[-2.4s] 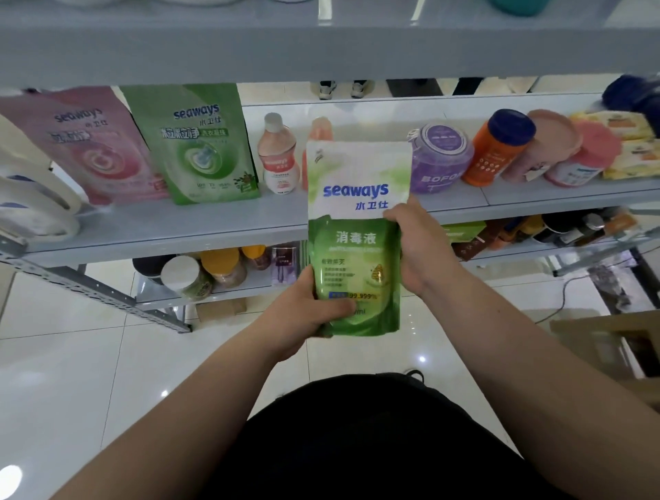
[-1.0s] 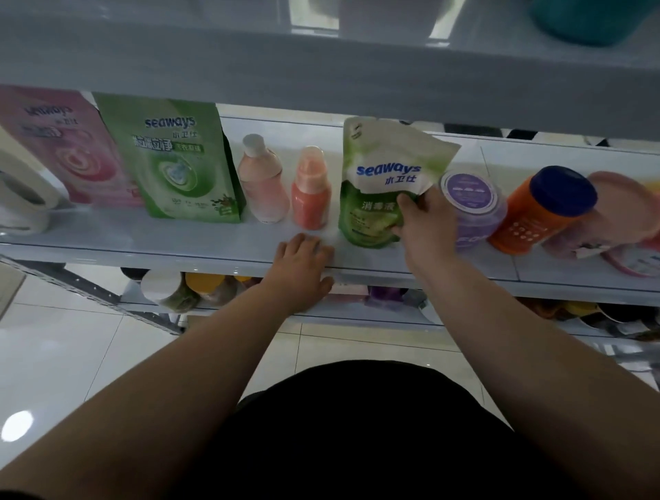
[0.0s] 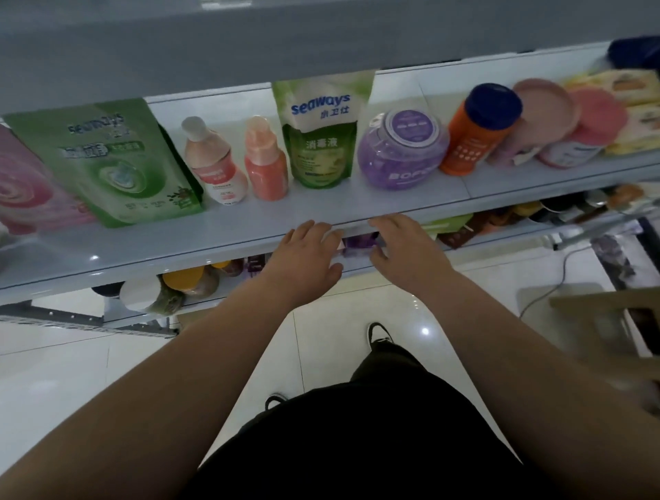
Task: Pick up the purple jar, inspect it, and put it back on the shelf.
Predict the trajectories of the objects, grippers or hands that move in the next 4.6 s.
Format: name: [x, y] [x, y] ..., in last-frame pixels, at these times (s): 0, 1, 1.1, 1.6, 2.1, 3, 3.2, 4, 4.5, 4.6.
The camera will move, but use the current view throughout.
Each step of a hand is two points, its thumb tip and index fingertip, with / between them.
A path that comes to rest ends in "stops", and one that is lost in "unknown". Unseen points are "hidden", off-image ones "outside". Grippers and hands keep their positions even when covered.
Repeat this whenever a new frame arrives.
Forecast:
purple BOFON jar: [403, 149] [436, 161] [441, 167] [484, 213] [425, 271] [475, 256] [484, 240] [490, 241] [421, 258] [412, 263]
left hand: [338, 262]/[338, 226] [439, 188]/[425, 128] [446, 194]/[428, 134] [504, 182]/[454, 160] [373, 264]/[399, 270] [428, 235]/[449, 233] [447, 232]/[448, 237] [458, 222]/[439, 233] [366, 257]/[391, 246] [362, 259]/[388, 251]
right hand: [379, 252]/[375, 229] [477, 204]/[463, 187] [475, 203]/[463, 183] [528, 187]/[464, 185] [477, 259]/[453, 244] [537, 218]/[473, 244] [538, 205]/[485, 224] [568, 231]/[475, 217] [507, 227]/[480, 212] [503, 233]/[473, 216]

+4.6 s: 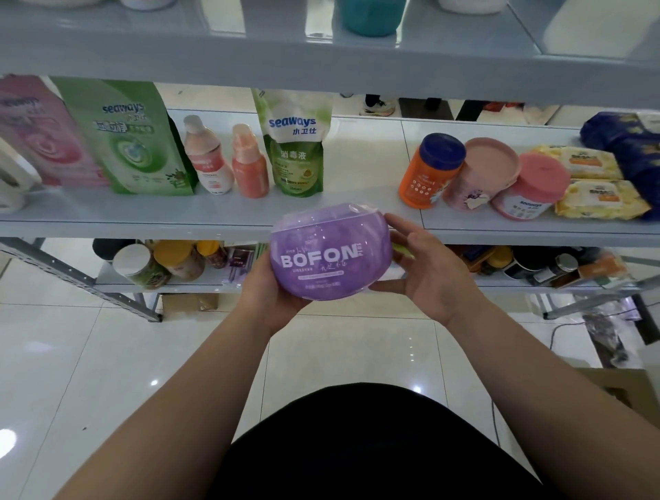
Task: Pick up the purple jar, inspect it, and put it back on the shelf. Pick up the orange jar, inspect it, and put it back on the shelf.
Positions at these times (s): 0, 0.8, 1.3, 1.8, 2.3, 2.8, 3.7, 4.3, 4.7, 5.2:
purple BOFON jar: [330, 253] [349, 234] [366, 200] [364, 189] [365, 177] stops
orange jar with blue lid: [432, 171] [432, 171] [432, 171] [432, 171] [432, 171] [432, 171] [436, 173] [458, 205] [456, 215] [412, 227]
left hand: [288, 239]/[312, 238] [295, 216]/[305, 217] [338, 196]/[331, 192] [348, 216]/[353, 182] [356, 212]/[359, 168] [369, 246]/[370, 215] [465, 169]/[442, 136] [474, 134]/[464, 153] [427, 167]/[431, 174] [405, 194]/[420, 211]
right hand: [401, 236]/[381, 220] [390, 231]/[385, 220] [403, 189]/[400, 178] [377, 208]/[379, 182] [379, 205]/[377, 169] [393, 265]/[396, 239] [477, 221]/[466, 202] [469, 224]/[469, 190] [489, 217]/[441, 215] [442, 219]/[441, 211]

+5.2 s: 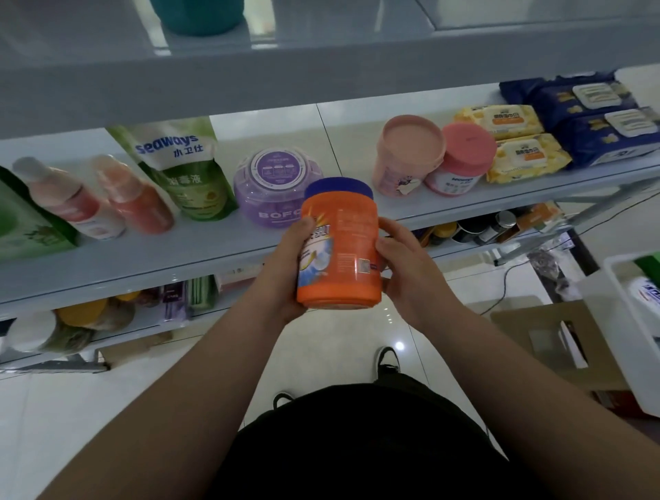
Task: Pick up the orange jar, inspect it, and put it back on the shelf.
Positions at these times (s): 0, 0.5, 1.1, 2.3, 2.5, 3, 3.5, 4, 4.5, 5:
orange jar with blue lid: [339, 243] [350, 221] [378, 205] [391, 201] [387, 203] [387, 215] [381, 210] [361, 186] [352, 179] [347, 173]
left hand: [316, 220]/[342, 229] [319, 196]/[352, 210] [347, 193]/[357, 208] [381, 202]/[365, 198] [412, 207]/[362, 181] [360, 201]/[383, 205] [387, 229]/[364, 188] [317, 219]/[313, 172] [304, 221]/[304, 171] [315, 231]/[318, 188]
right hand: [366, 237]/[365, 223] [393, 203]/[388, 169] [400, 172]/[371, 192] [409, 172]/[385, 187] [417, 171]/[390, 167] [409, 179]/[398, 156] [377, 210]/[388, 158] [349, 201]/[368, 152] [343, 195]/[353, 154] [348, 195]/[352, 144]

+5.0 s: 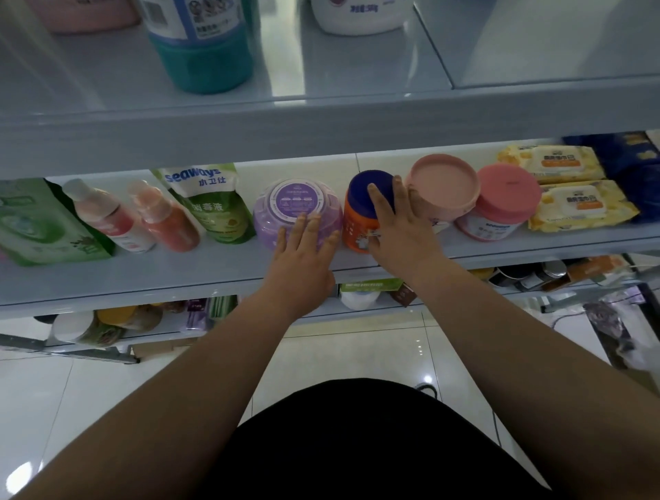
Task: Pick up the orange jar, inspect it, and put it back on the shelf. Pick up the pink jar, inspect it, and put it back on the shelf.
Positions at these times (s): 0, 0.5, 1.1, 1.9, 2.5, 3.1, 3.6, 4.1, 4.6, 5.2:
pale pink tub with lid: [441, 191] [441, 191] [438, 193] [488, 260] [503, 271] [445, 286] [481, 282] [579, 271] [561, 281] [553, 293]
left hand: [327, 268]/[335, 225] [419, 269]/[428, 231] [479, 211]/[452, 157] [534, 244]/[501, 212] [456, 244]/[456, 254] [418, 263]/[439, 269] [454, 273]/[473, 269] [560, 247]/[549, 258] [553, 271]/[523, 268] [532, 271]/[520, 265]
right hand: [366, 234]/[375, 183] [458, 258]/[451, 219] [512, 251]/[495, 211] [496, 293]/[484, 235] [566, 288]/[479, 266] [498, 300]/[480, 276] [553, 289]/[549, 241] outside/[551, 255] [606, 255]/[533, 267] [638, 291]/[533, 260]

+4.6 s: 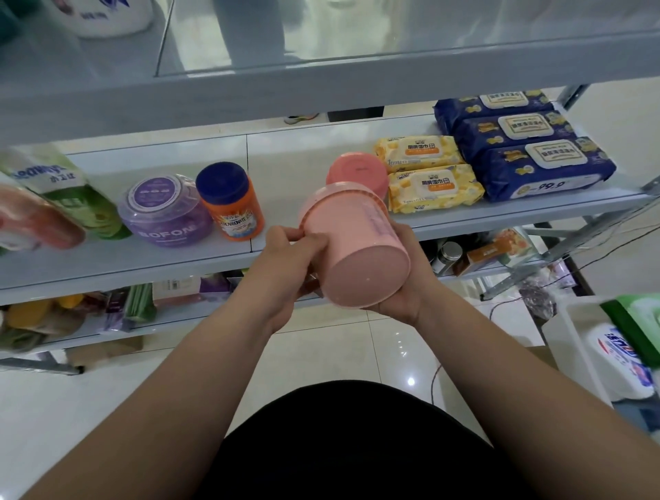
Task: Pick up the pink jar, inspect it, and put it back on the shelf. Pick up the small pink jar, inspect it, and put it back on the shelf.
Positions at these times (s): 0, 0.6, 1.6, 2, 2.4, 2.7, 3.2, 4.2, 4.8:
pale pink tub with lid: [354, 245] [338, 254] [269, 263] [292, 230] [300, 214] [301, 211] [301, 207] [291, 182] [291, 182]
left hand: [321, 233]/[309, 234] [297, 233]/[305, 232] [228, 246]/[239, 235] [255, 221]/[266, 221] [264, 213]/[274, 207] [265, 210]/[274, 202] [288, 271]/[290, 223] [310, 255]/[307, 224] [329, 267]/[328, 229]
right hand: [376, 218]/[340, 236] [351, 240]/[338, 230] [268, 291]/[290, 238] [295, 250]/[314, 194] [311, 237]/[316, 191] [309, 236]/[316, 192] [319, 263]/[316, 209] [335, 223]/[337, 177] [346, 202]/[348, 162]

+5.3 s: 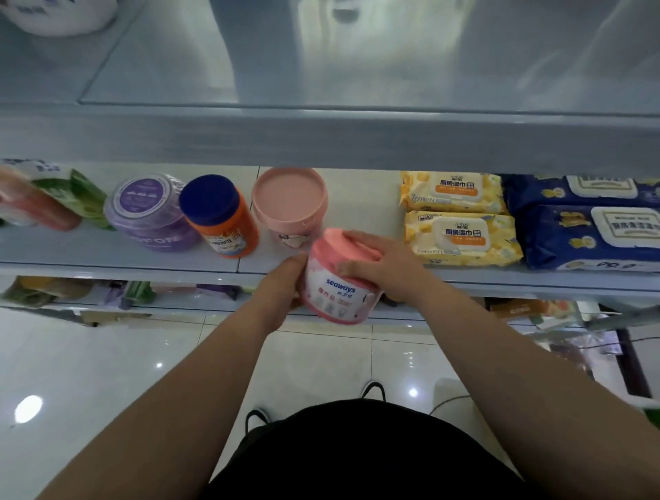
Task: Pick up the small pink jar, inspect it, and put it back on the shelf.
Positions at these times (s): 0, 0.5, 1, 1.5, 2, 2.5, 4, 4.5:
small bright pink Seaways jar: [342, 276] [309, 300] [283, 317] [344, 319] [368, 291] [351, 302] [357, 317] [388, 333]
left hand: [311, 251]/[321, 259] [254, 266]/[292, 285] [250, 314]/[244, 286] [298, 300]/[304, 286] [321, 266]/[338, 260] [279, 265]/[330, 291] [320, 311]/[347, 300] [353, 313]/[379, 305]
right hand: [331, 271]/[338, 231] [331, 265]/[302, 287] [326, 303]/[298, 310] [402, 304]/[355, 298] [429, 270]/[392, 269] [411, 281]/[363, 280] [407, 307]/[370, 289] [444, 341]/[430, 285]

